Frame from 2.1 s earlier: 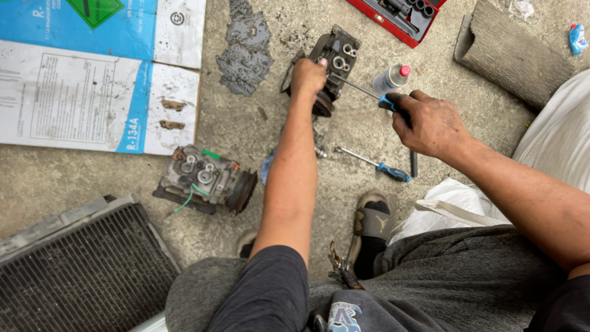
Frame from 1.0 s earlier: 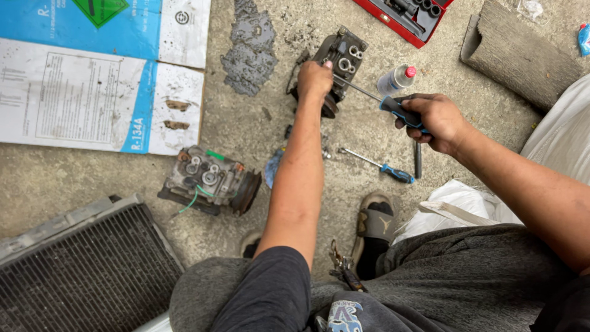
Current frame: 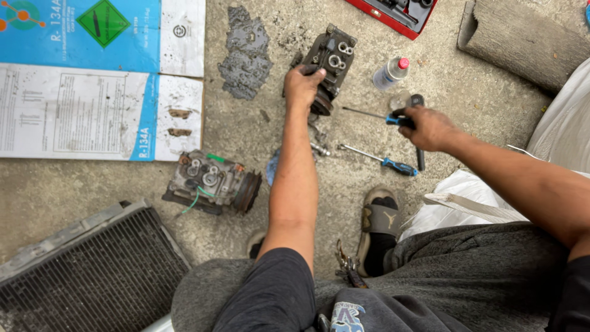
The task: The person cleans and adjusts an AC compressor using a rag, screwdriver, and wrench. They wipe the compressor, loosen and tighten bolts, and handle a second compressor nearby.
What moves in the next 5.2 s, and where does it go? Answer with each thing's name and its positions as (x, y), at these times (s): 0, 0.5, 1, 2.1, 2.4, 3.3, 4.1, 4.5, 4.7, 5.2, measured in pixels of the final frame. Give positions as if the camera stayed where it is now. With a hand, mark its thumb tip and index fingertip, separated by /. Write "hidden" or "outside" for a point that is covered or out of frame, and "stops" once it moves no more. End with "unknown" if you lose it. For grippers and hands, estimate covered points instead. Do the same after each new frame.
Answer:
long blue and black screwdriver: (389, 119) (377, 142) stops
dark AC compressor: (326, 66) (325, 68) (318, 71) (322, 70) (320, 69) (316, 78) (313, 80) (320, 68) stops
black cable with connector: hidden (289, 71) (280, 67) (279, 101) (276, 120) (264, 95) (258, 102) (272, 114) (276, 124) (292, 113)
left hand: (327, 68)/(322, 66) (315, 72)/(305, 69) (292, 64)/(285, 64) (283, 97)/(282, 106) (272, 110)/(274, 118) (228, 93)/(235, 103) (205, 110)/(215, 118) (239, 116)/(247, 121) (255, 117)/(261, 120) (274, 119)/(273, 111)
right hand: (403, 131)/(403, 120) (353, 95)/(350, 82) (324, 77)/(322, 62) (307, 97)/(305, 90) (305, 127)/(286, 105) (318, 59)/(317, 51) (313, 67)/(315, 59) (298, 100)/(294, 85) (290, 118)/(287, 109) (321, 85)/(329, 73)

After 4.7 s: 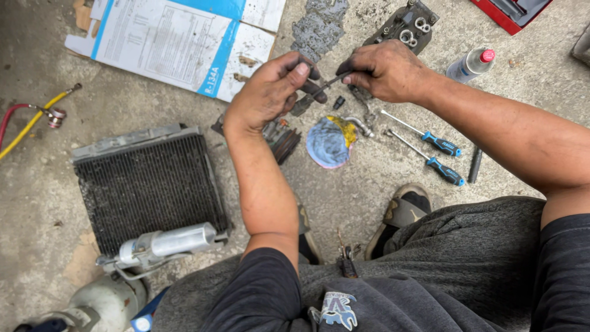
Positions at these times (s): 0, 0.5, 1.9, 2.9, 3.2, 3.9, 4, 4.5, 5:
dark AC compressor: (395, 41) (395, 41) (395, 41) (395, 41) (396, 47) (394, 44) (390, 44) (384, 51) (384, 51)
black cable with connector: (327, 85) (348, 82) (386, 125) (377, 134) (377, 132) (387, 126) (385, 122) (366, 114) (380, 118)
left hand: (307, 68)/(313, 75) (326, 77)/(329, 73) (337, 138)/(339, 135) (351, 130)/(344, 123) (381, 67)/(374, 50) (399, 68)/(387, 52) (383, 72)/(362, 53) (244, 137)/(254, 129) (256, 133)/(263, 130)
right hand: (344, 85)/(344, 76) (389, 63)/(401, 52) (401, 121)/(393, 114) (397, 134)/(388, 126) (388, 134)/(389, 125) (398, 122)/(397, 117) (394, 121)/(394, 115) (374, 108)/(375, 99) (389, 111)/(390, 102)

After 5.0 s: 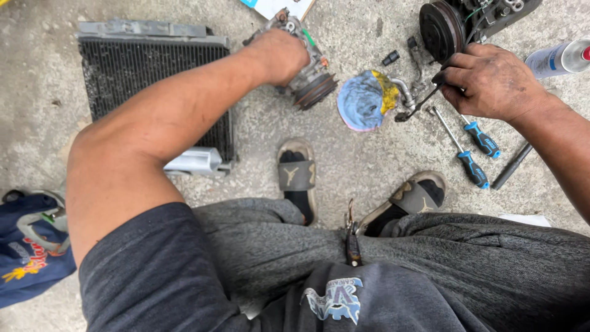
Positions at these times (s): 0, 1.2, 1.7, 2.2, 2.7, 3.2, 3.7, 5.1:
green wire with sensor: hidden (266, 63) (287, 60) (275, 36) (271, 52) (276, 51) (274, 48) (249, 15)
left hand: (288, 69)/(295, 68) (256, 56)/(240, 45) (297, 76)/(301, 60) (272, 25)/(270, 15) (272, 66)/(278, 40) (274, 64)/(275, 34) (273, 65)/(272, 39) (258, 33)/(262, 25)
right hand: (446, 89)/(451, 79) (447, 92)/(452, 81) (441, 91)/(450, 84) (443, 97)/(449, 87) (441, 98)/(448, 90) (443, 103)/(445, 91) (441, 104)/(445, 94) (442, 101)/(452, 93)

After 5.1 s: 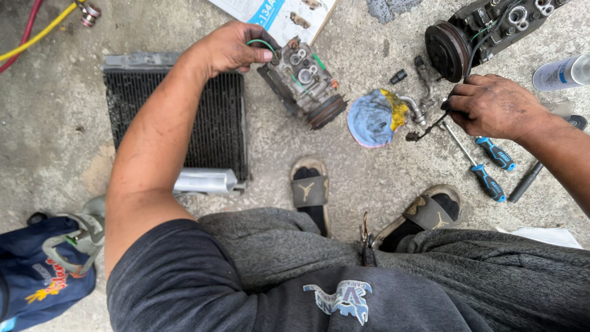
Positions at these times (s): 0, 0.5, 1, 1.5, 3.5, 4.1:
long blue and black screwdriver: (485, 143) (485, 143) (485, 143) (485, 143) (485, 143) (484, 157)
dark AC compressor: (485, 33) (485, 33) (485, 33) (485, 33) hidden (501, 31)
black cable with connector: (442, 118) (442, 118) (442, 119) (442, 120) (411, 92) hidden
green wire with sensor: (263, 43) (264, 42) (264, 38) (265, 37) (368, 62) (360, 58)
left hand: (271, 58)/(275, 50) (272, 59)/(275, 50) (273, 54)/(272, 43) (274, 54)/(275, 42) (368, 65)/(361, 45) (517, 25)/(512, 3)

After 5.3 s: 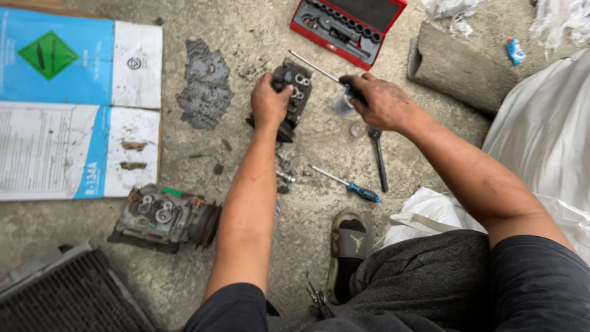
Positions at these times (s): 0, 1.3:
long blue and black screwdriver: (345, 84) (334, 90)
right hand: (354, 102)/(345, 79) (345, 98)/(336, 88)

